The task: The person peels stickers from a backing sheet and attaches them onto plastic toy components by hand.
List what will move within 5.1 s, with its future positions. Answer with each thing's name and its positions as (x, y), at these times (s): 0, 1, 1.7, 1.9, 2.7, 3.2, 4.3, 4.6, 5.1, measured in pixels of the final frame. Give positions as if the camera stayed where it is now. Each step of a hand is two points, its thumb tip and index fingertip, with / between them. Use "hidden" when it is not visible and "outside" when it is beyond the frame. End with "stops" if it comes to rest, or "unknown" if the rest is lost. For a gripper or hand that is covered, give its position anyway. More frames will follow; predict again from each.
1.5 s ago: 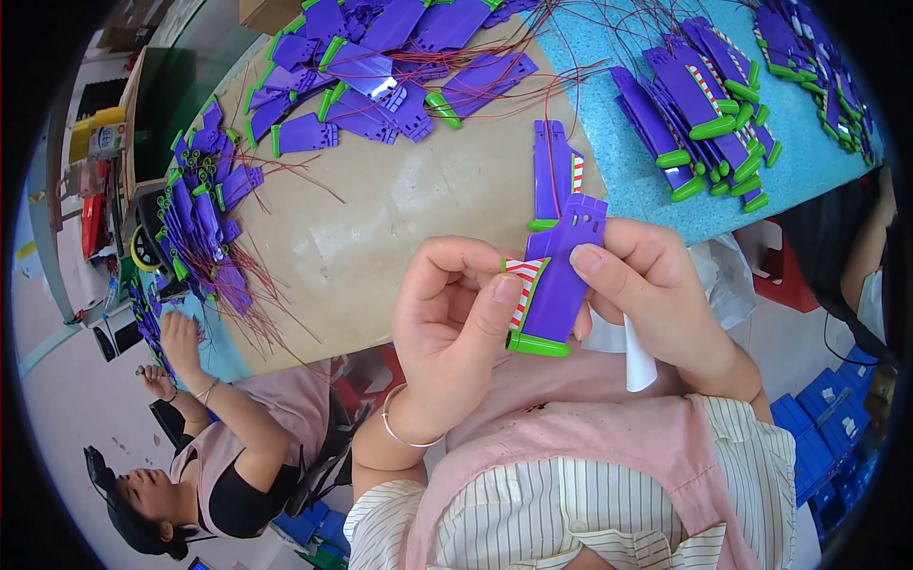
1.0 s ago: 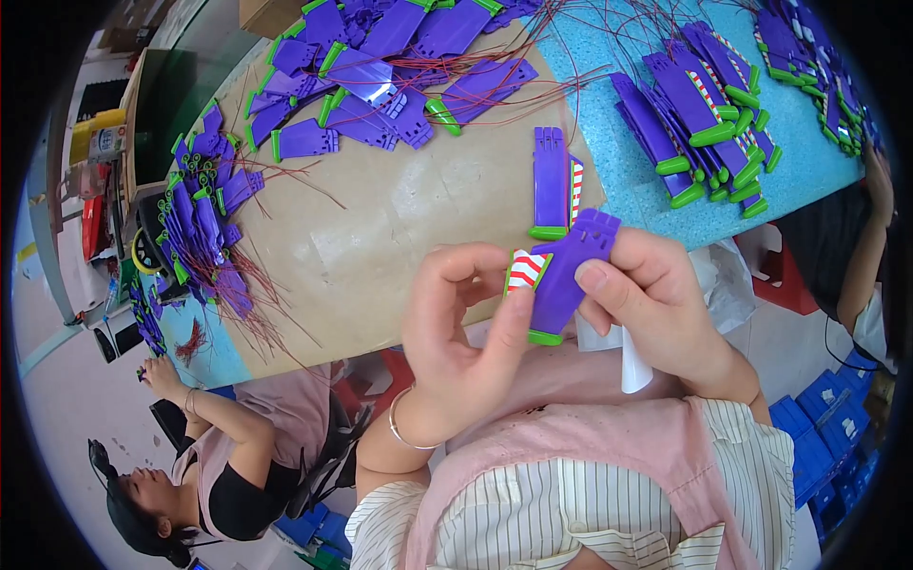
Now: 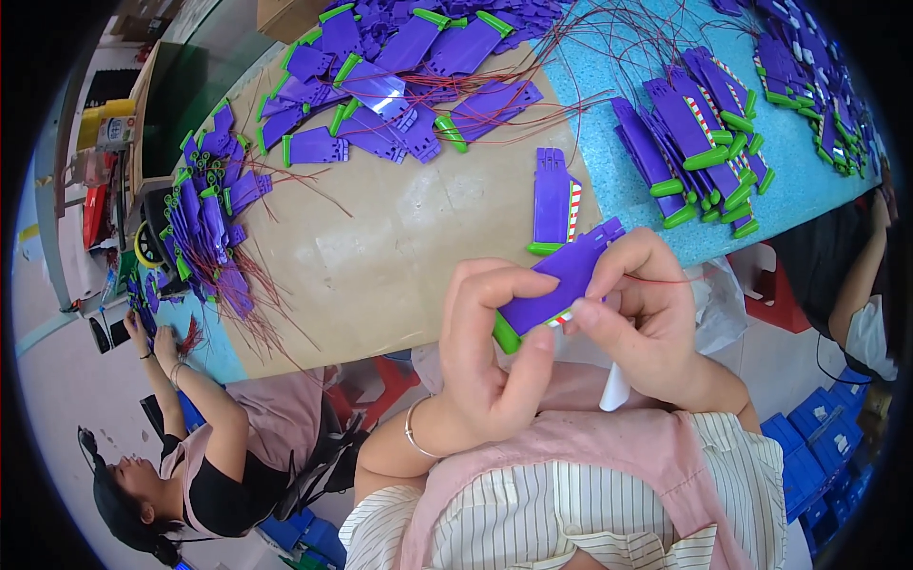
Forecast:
white sticker backing sheet: (616, 386) (580, 313) (518, 318) (535, 310) (579, 368) (602, 376) (598, 370) (606, 375) (593, 379)
purple toy wing with green tip: (559, 282) (537, 203) stops
purple toy wing with green tip: (315, 147) (315, 147) (315, 147) (315, 147) (514, 283) (535, 300) (551, 282) (528, 307) (546, 291)
red and white striped sticker: (561, 318) (559, 211) stops
red and white striped sticker: hidden hidden (517, 281) (528, 343) (477, 246) (503, 302) (516, 280) (524, 297) (536, 326)
left hand: (540, 329)/(537, 283) (548, 318)/(536, 282) (491, 293)/(483, 276) (504, 352)/(521, 342) (455, 293)/(428, 244) (489, 297)/(474, 279) (496, 312)/(491, 286) (516, 325)/(496, 292) (528, 330)/(525, 287)
right hand: (585, 312)/(587, 288) (564, 268)/(564, 233) (527, 290)/(519, 287) (540, 268)/(530, 263) (512, 288)/(503, 288) (541, 286)/(542, 308) (569, 293)/(544, 280) (562, 319)/(558, 280) (582, 312)/(572, 284)

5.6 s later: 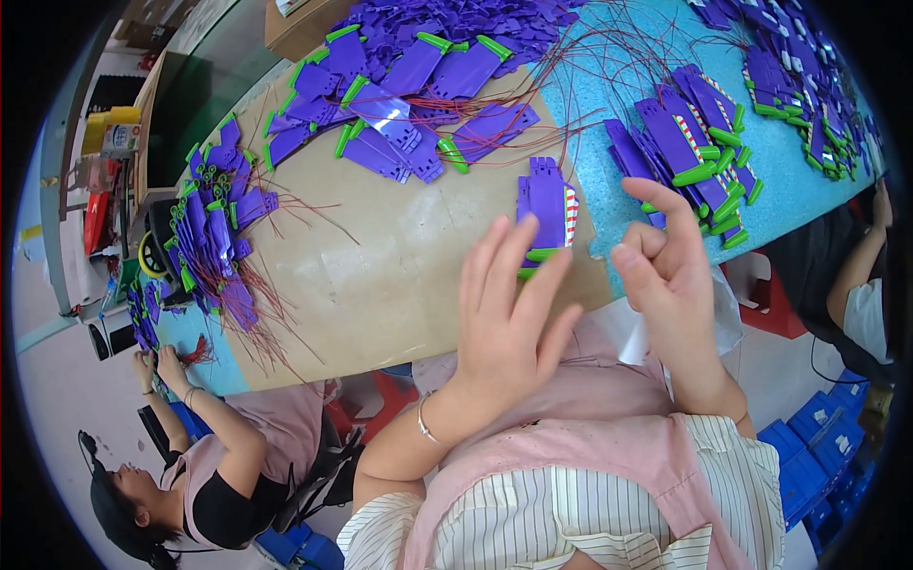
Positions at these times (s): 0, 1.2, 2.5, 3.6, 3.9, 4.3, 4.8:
white sticker backing sheet: (635, 342) (557, 340) (607, 344) (599, 372) (597, 378) (589, 385) (606, 385)
purple toy wing with green tip: hidden hidden hidden (326, 187) (319, 167) (533, 293) (548, 325)
red and white striped sticker: hidden (541, 292) (383, 167) (310, 135) (298, 153) (523, 327) (513, 335)
left hand: (571, 305)/(563, 255) (525, 310)/(519, 299) (390, 236)/(374, 174) (307, 201)/(309, 142) (288, 205)/(283, 162) (506, 360)/(519, 344) (500, 319)/(495, 304)
right hand: (614, 252)/(630, 186) (557, 300)/(550, 291) (554, 279)/(552, 299) unknown

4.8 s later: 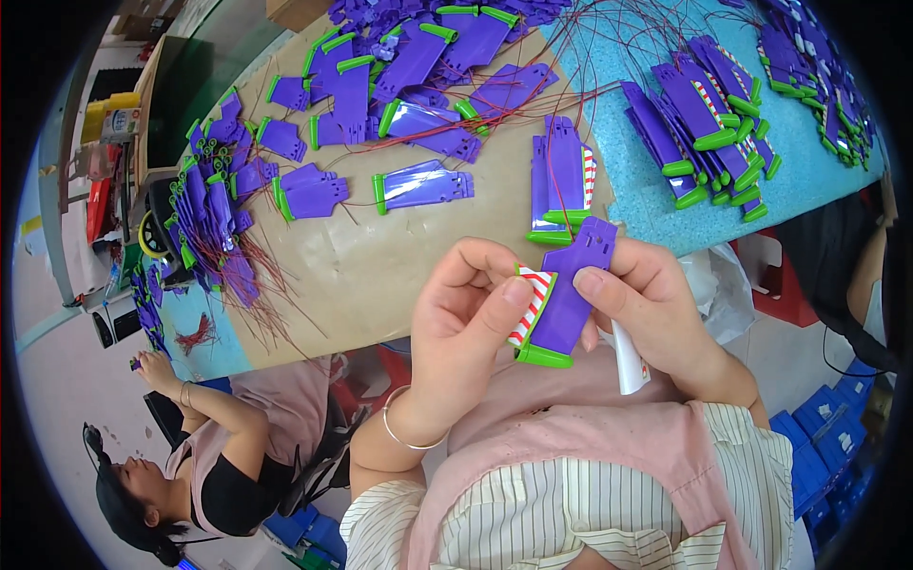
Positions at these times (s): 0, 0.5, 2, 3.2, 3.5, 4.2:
white sticker backing sheet: (629, 359) (631, 358) (630, 341) (579, 327) (557, 305) (595, 324)
purple toy wing with green tip: (568, 292) (569, 292) (587, 259) (566, 174) stops
red and white striped sticker: (531, 301) (540, 299) (586, 291) (591, 180) stops
red and white striped sticker: hidden hidden hidden (553, 282) (543, 280) (277, 165)
left hand: (516, 284)/(511, 269) (525, 288)/(512, 271) (552, 317)/(557, 274) (555, 294)/(544, 274) (539, 289)/(525, 276) (305, 222)/(287, 174)
right hand: (578, 275)/(557, 284) (574, 277)/(562, 288) (619, 284)/(620, 260) (575, 280)/(573, 266) (562, 279)/(554, 271) (553, 260)/(543, 275)

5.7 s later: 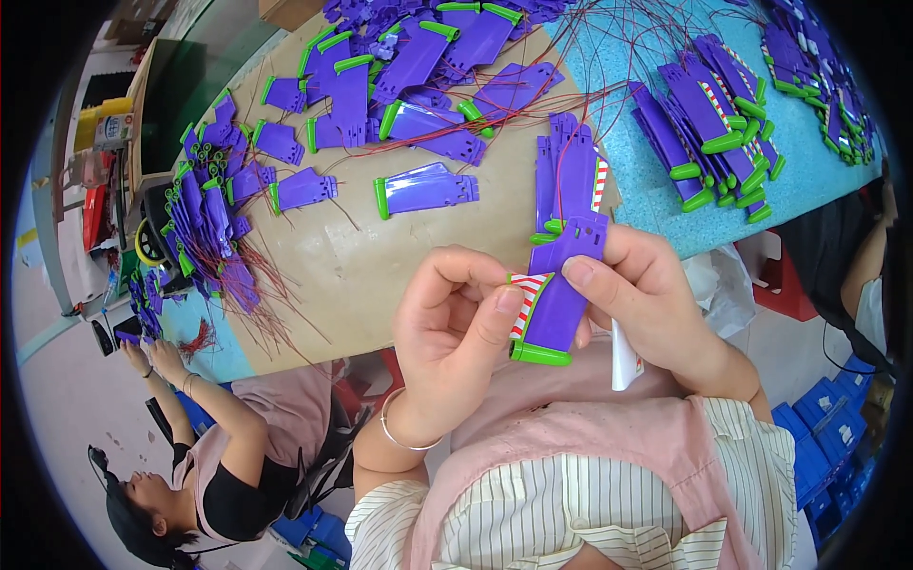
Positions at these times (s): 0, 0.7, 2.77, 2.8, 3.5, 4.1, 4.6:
white sticker backing sheet: (625, 358) (606, 362) (594, 342) (593, 345) (652, 362) (638, 356) (635, 356)
purple toy wing with green tip: (561, 289) (566, 287) (567, 180) stops
purple toy wing with green tip: (425, 191) (425, 191) (425, 191) (425, 191) (433, 203) (579, 290) (578, 291)
red and white striped sticker: hidden (524, 290) (594, 188) stops
red and white striped sticker: hidden hidden (574, 290) (575, 293) (392, 169) (530, 292) (550, 300)
right hand: (568, 266)/(558, 287) (579, 308)/(557, 297) (589, 288)/(586, 281) (590, 291)/(587, 283) (607, 292)/(589, 295) (592, 270)/(577, 289) (588, 270)/(582, 293)

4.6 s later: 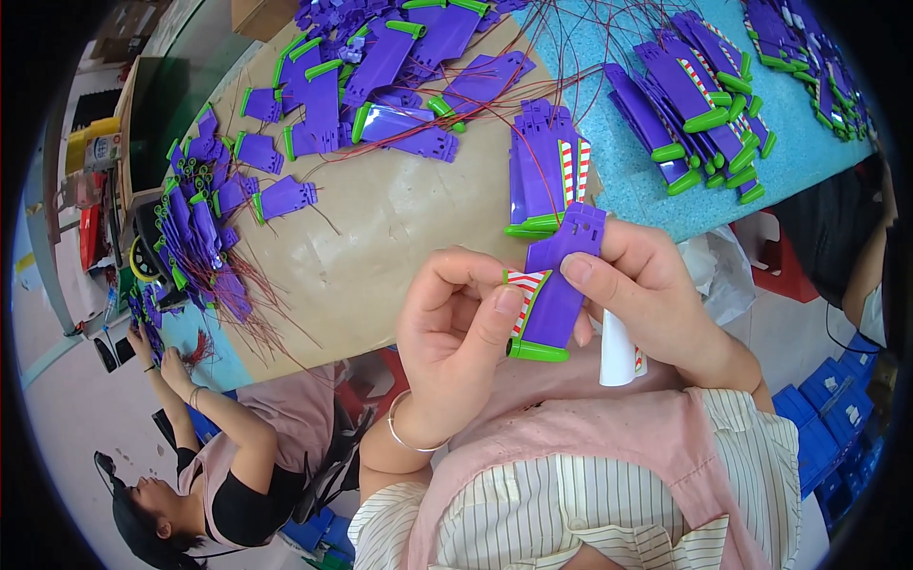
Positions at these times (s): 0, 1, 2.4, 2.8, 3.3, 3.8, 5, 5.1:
white sticker backing sheet: (619, 351) (615, 359) (636, 308) (595, 322) (565, 300) (593, 346) (616, 362) (617, 361)
purple toy wing with green tip: (556, 285) (534, 300) (604, 164) stops
purple toy wing with green tip: (284, 199) (284, 199) (284, 199) (284, 199) (284, 199) (281, 205) (546, 284) (546, 283)
red and white striped sticker: (524, 296) hidden (624, 173) stops
red and white striped sticker: hidden hidden hidden (561, 272) (548, 277) (242, 177) (507, 294) (510, 292)
left hand: (509, 292)/(495, 275) (521, 314)/(491, 288) (607, 319)/(612, 279) (550, 275)/(543, 243) (534, 306)/(530, 286) (282, 220)/(247, 179) (497, 297)/(484, 283) (498, 299)/(484, 284)
right hand: (563, 263)/(560, 286) (581, 302)/(564, 258) (636, 229)/(634, 193) (586, 275)/(579, 259) (574, 273)/(562, 267) (604, 302)/(595, 312) (554, 271)/(557, 299) (554, 270)/(556, 297)

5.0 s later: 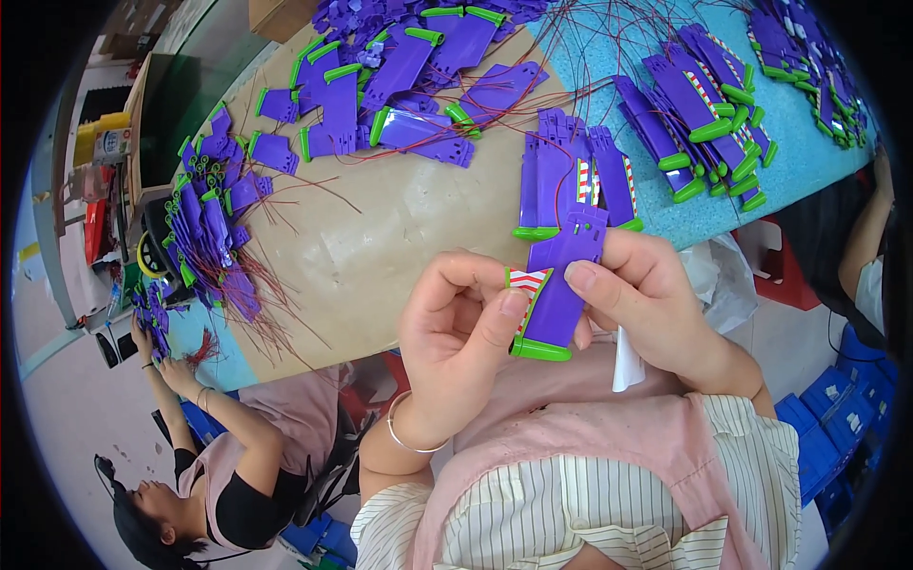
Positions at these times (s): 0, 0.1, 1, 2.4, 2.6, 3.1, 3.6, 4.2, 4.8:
white sticker backing sheet: (626, 361) (627, 360) (630, 366) (623, 334) (621, 336) (611, 323) (662, 330) (664, 335) (655, 357)
purple toy wing with green tip: (559, 285) (559, 284) (550, 309) (575, 158) stops
purple toy wing with green tip: hidden hidden hidden (328, 137) (328, 137) (328, 137) (342, 105) (586, 263) (581, 274)
red and white striped sticker: (525, 292) (527, 290) hidden (597, 158) stops
red and white striped sticker: hidden hidden hidden (591, 271) (591, 276) (587, 252) (285, 54) (513, 236) (555, 278)
left hand: (514, 296)/(501, 282) (514, 298)/(501, 283) (541, 322)/(512, 289) (580, 283)/(576, 257) (581, 284)/(577, 274) (559, 269)/(570, 246) (336, 83)/(294, 61) (513, 290)/(525, 257) (540, 274)/(527, 250)
right hand: (568, 272)/(569, 299) (568, 271)/(569, 298) (588, 311)/(578, 276) (604, 277)/(607, 270) (607, 277)/(608, 270) (598, 256)/(593, 254) (611, 247)/(586, 268) (597, 237)/(586, 263) (593, 264)/(603, 288)

